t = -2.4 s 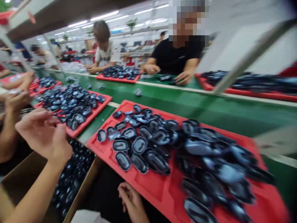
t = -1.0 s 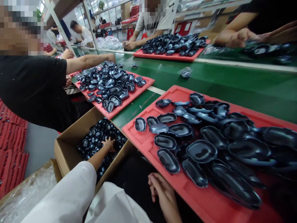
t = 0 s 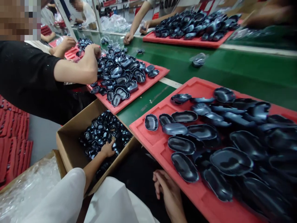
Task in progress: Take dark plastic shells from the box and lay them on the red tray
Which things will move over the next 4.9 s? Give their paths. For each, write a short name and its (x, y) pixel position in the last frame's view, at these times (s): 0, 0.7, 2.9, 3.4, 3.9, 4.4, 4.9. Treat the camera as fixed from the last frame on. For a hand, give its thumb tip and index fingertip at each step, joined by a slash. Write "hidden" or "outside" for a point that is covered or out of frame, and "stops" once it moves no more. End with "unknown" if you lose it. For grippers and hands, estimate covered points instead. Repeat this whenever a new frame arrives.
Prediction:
handful of dark plastic shells: (115, 147) (117, 143) hidden hidden (234, 121) (234, 118) (219, 123)
left hand: (115, 152)/(114, 141) (114, 145)/(116, 136) unknown

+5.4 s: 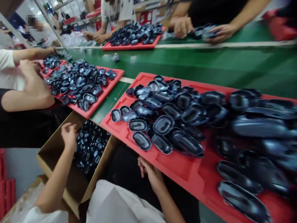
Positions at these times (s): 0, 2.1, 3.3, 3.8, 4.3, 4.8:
handful of dark plastic shells: hidden (103, 152) (69, 139) (182, 95) (201, 100) (179, 103)
left hand: (75, 124)/(71, 124) (103, 158)/(105, 145) (82, 140)/(81, 134) (203, 109)/(200, 99) (205, 114)/(225, 93) (182, 111)/(196, 90)
right hand: (140, 156)/(139, 163) (133, 152)/(135, 156) (130, 151)/(135, 161) (137, 152)/(137, 162) stops

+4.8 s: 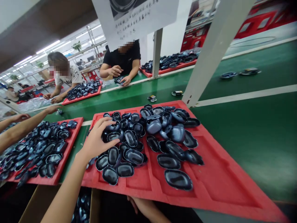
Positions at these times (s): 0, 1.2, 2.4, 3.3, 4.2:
handful of dark plastic shells: hidden hidden (97, 201) (43, 216) (97, 118)
left hand: (118, 138)/(116, 124) (104, 207)/(96, 188) (103, 199)/(97, 189) (57, 206)/(46, 204) (101, 120)/(101, 113)
right hand: (125, 188)/(129, 201) (117, 192)/(124, 197) (119, 190)/(125, 197) (116, 193)/(124, 199) (126, 189)/(131, 202)

